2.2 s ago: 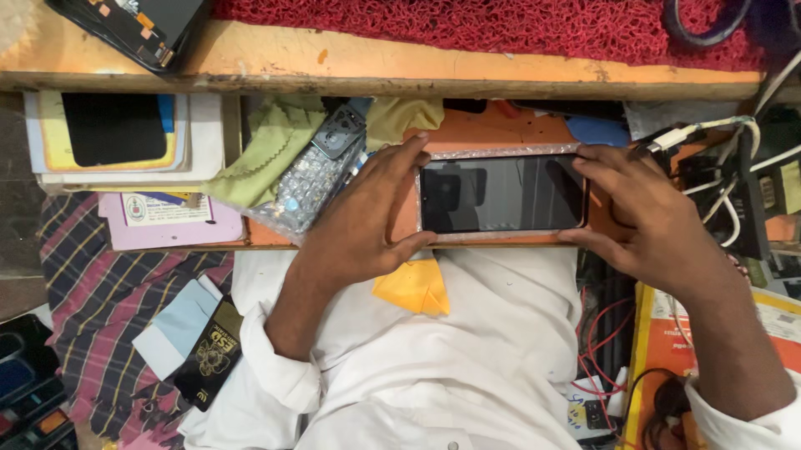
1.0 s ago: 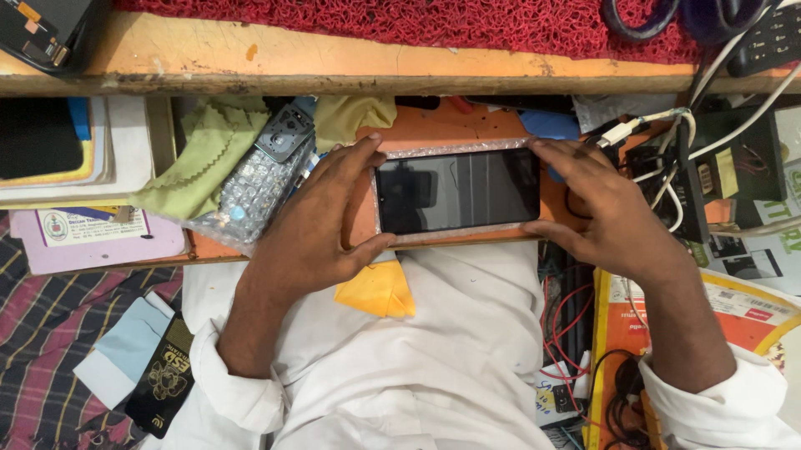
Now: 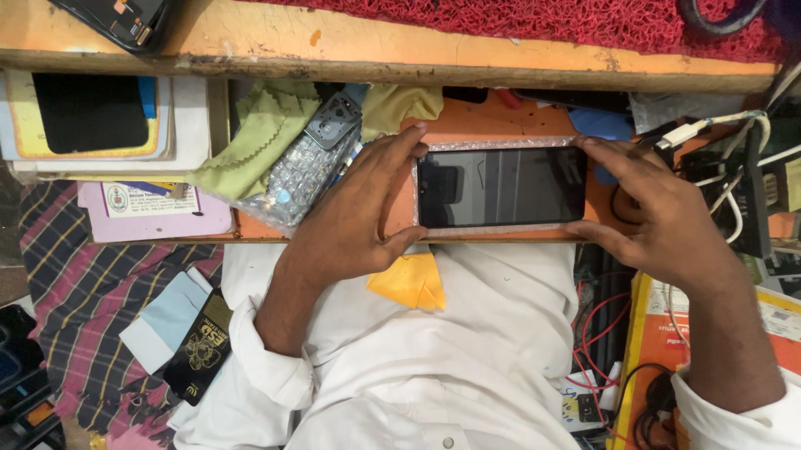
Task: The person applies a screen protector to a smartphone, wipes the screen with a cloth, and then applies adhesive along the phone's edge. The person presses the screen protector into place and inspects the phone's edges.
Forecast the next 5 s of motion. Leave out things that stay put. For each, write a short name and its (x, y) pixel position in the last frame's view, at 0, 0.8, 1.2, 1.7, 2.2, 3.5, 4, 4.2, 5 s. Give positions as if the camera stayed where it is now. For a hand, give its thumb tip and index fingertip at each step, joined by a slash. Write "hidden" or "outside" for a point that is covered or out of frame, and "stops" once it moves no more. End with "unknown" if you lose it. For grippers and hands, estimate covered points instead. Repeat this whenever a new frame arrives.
left hand: (422, 238)/(416, 122) (423, 238)/(417, 123) (420, 237)/(416, 122) (420, 236)/(416, 125) (421, 237)/(416, 126) (420, 237)/(413, 123) (423, 237)/(410, 120) (422, 235)/(412, 120) (425, 234)/(442, 174)

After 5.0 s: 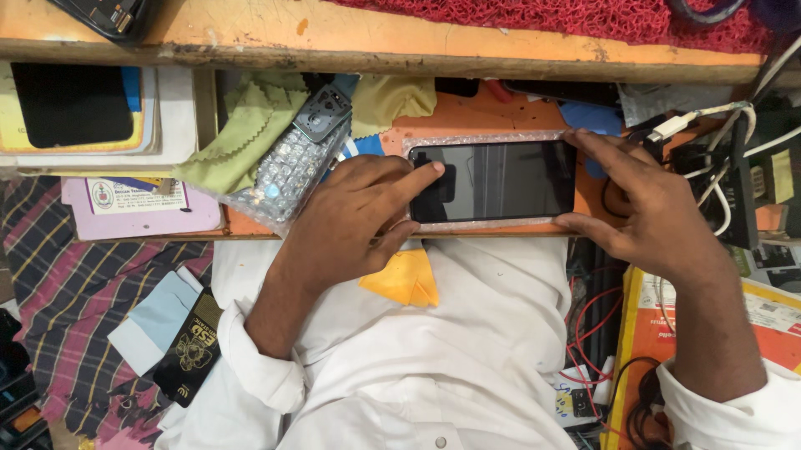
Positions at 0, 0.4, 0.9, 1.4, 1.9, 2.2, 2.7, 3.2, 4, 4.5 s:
left hand: (418, 229)/(434, 168) (416, 227)/(444, 190) (412, 226)/(428, 173) (403, 233)/(440, 204) (407, 229)/(439, 195) (414, 234)/(438, 205) (418, 253)/(448, 208) (434, 260)/(470, 200) (448, 260)/(487, 199) (447, 261)/(492, 200)
right hand: (557, 228)/(576, 133) (558, 228)/(579, 132) (562, 227)/(583, 131) (559, 226)/(587, 127) (557, 225)/(583, 126) (557, 223)/(583, 124) stops

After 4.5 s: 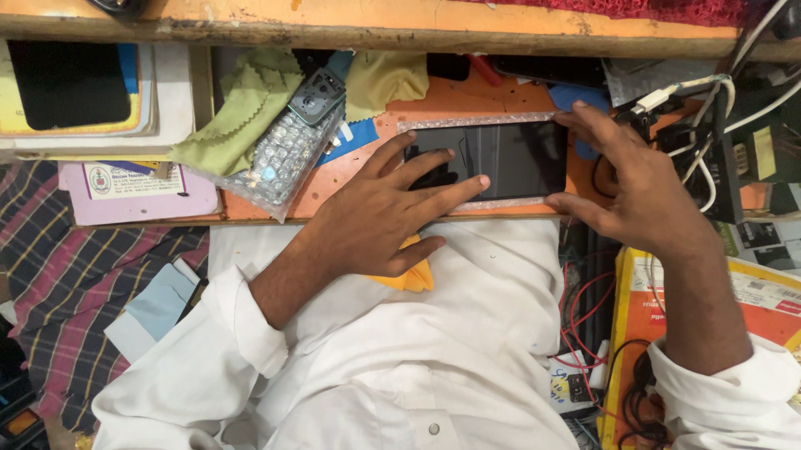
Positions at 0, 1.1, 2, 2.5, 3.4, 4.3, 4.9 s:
left hand: (442, 245)/(485, 182) (456, 223)/(459, 142) (459, 208)/(454, 135) (456, 207)/(454, 132) (458, 215)/(451, 104) (460, 206)/(462, 131) (455, 211)/(453, 123)
right hand: (550, 206)/(575, 103) (549, 206)/(574, 106) (548, 207)/(571, 106) (550, 207)/(572, 106) (552, 200)/(593, 82) (570, 192)/(616, 100) (513, 236)/(521, 193)

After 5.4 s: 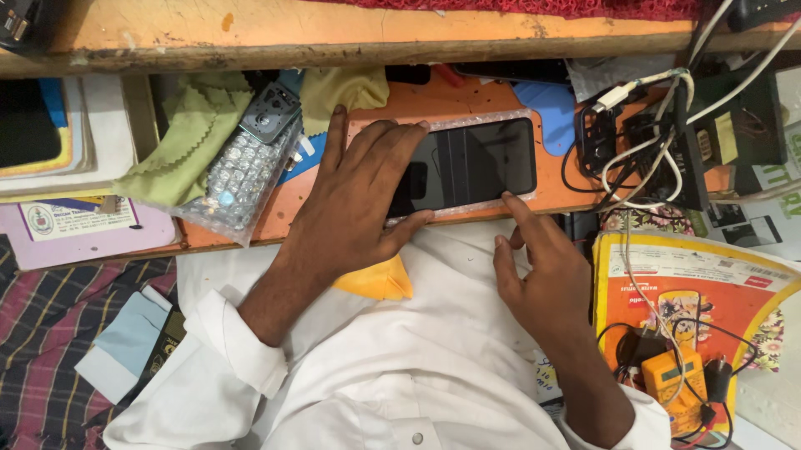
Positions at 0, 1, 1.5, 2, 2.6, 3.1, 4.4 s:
black smartphone: (458, 166) (455, 167) (457, 167) (455, 167) (455, 166) (457, 167) (431, 314)
left hand: (432, 217)/(420, 123) (430, 219)/(426, 133) (425, 220)/(417, 129) (427, 221)/(413, 127) (426, 223)/(416, 127) (425, 222)/(418, 137) (464, 267)/(462, 269)
right hand: (499, 241)/(505, 195) (454, 234)/(505, 159) (477, 254)/(519, 193) (481, 242)/(525, 190) (497, 229)/(537, 179) (512, 202)/(522, 165) (496, 274)/(478, 253)

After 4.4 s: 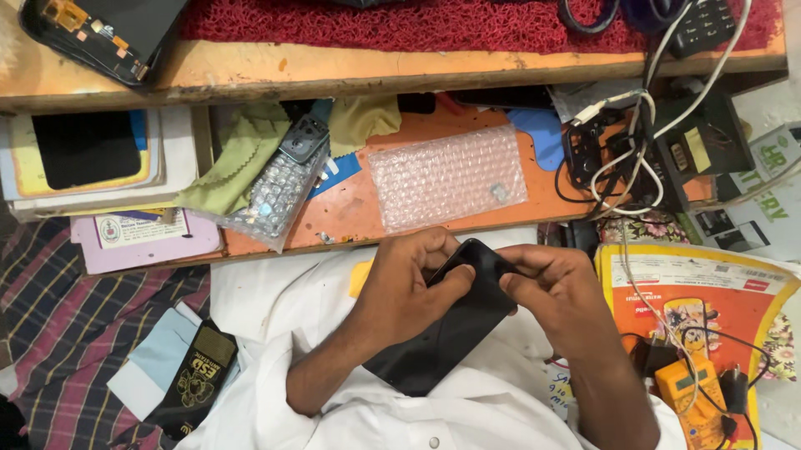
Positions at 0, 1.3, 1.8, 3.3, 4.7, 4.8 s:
left hand: (472, 269)/(470, 272) (459, 259)/(452, 274) (464, 277)/(468, 276) (469, 280)/(461, 284) (468, 275)/(466, 286) (466, 274)/(468, 283)
right hand: (503, 281)/(485, 262) (490, 272)/(481, 260) (503, 276)/(490, 241) (512, 260)/(489, 244) (512, 272)/(487, 244) (510, 282)/(484, 241)

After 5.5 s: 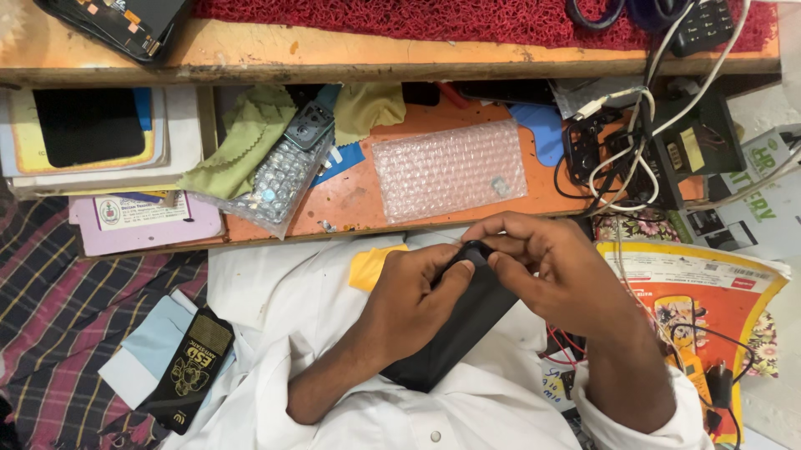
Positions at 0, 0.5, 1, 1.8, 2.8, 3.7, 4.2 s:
black smartphone: (451, 316) (444, 315) (438, 313) (433, 303) (435, 307) (441, 318) (444, 319)
left hand: (468, 267)/(466, 280) (459, 283)/(469, 260) (454, 276)/(470, 257) (444, 263)/(461, 251) (451, 270)/(465, 261) (468, 296)/(467, 274) (474, 297)/(475, 275)
right hand: (494, 267)/(468, 246) (471, 265)/(463, 239) (472, 239)/(458, 233) (505, 255)/(487, 240) (489, 252)/(494, 247) (469, 247)/(476, 247) (476, 249)/(485, 249)

